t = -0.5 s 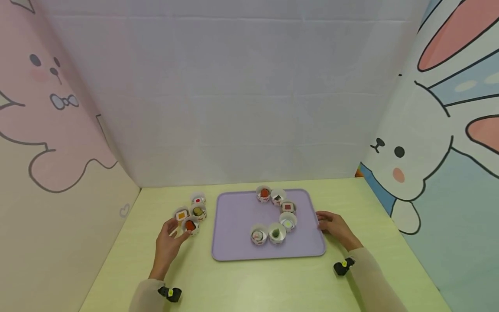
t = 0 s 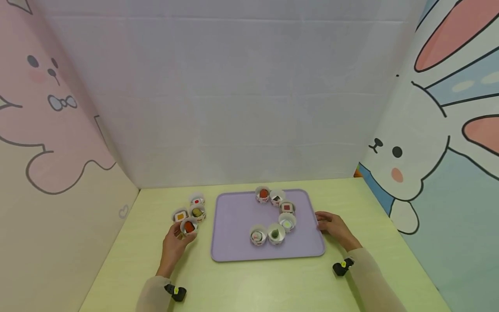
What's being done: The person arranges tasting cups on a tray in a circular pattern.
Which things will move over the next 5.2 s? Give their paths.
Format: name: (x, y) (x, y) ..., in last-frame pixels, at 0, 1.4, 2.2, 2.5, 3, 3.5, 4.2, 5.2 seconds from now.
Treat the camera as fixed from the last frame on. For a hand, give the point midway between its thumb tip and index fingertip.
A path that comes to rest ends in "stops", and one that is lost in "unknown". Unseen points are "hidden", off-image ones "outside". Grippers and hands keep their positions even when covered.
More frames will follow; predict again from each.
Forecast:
paper cup with red-topped sushi: (189, 227) (187, 228) (201, 215) (213, 214) (231, 218) (240, 224) (244, 226) (244, 234)
left hand: (187, 228) (186, 227) (201, 214) (213, 214) (233, 218) (241, 223) (244, 226) (244, 235)

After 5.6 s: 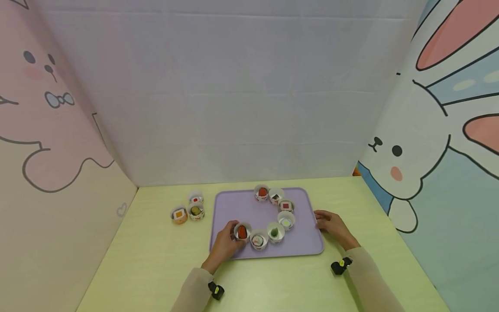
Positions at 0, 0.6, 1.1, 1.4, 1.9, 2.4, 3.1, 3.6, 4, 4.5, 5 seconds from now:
left hand: (242, 232) (230, 226) (212, 215) (200, 212) (180, 208) (171, 206) (174, 211) (178, 214) (178, 213) (174, 214) (175, 208)

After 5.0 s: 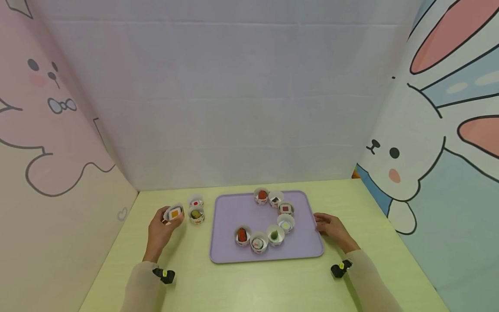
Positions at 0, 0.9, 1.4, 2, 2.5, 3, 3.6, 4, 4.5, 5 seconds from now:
paper cup with orange-centered square sushi: (174, 214) (204, 204) (220, 208) (230, 214) (233, 217) (236, 219) stops
left hand: (175, 212) (206, 203) (221, 206) (232, 214) (236, 216) (236, 219) (236, 221) (233, 219) (228, 209) (215, 202)

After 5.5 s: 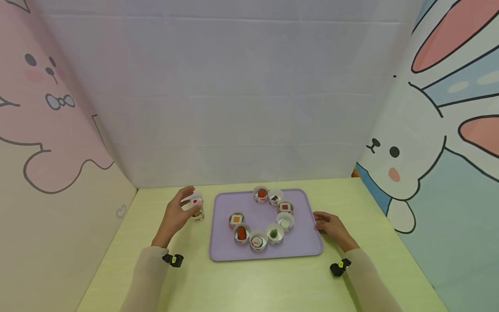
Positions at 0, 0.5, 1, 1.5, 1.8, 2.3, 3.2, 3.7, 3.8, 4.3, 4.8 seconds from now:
paper cup with olive-yellow sushi: (197, 215) (197, 215) (197, 215) (195, 213) (195, 212) (194, 213) (206, 201) (220, 198) (223, 198) (230, 198) (236, 200)
left hand: (196, 196) (186, 199) (186, 206) (194, 209) (195, 210) (194, 211) (208, 200) (222, 196) (225, 197) (232, 197) (237, 197)

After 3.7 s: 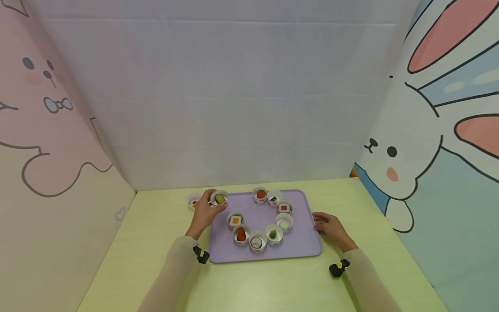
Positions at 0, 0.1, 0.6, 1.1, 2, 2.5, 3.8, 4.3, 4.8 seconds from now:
paper cup with olive-yellow sushi: (219, 199) (222, 199) (229, 200) (235, 201) (237, 204) (237, 206) stops
left hand: (221, 198) (224, 198) (231, 198) (236, 199) (239, 201) (239, 203) (221, 192) (199, 188) (188, 193)

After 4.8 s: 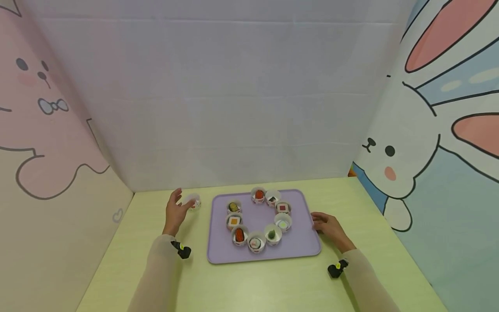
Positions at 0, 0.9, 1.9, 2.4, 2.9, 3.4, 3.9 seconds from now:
paper cup with red-dotted white sushi: (193, 202) (193, 202) (196, 197) (211, 187) (231, 186) (241, 190) (243, 194)
left hand: (186, 194) (191, 199) (197, 193) (212, 184) (233, 183) (242, 187) (244, 191)

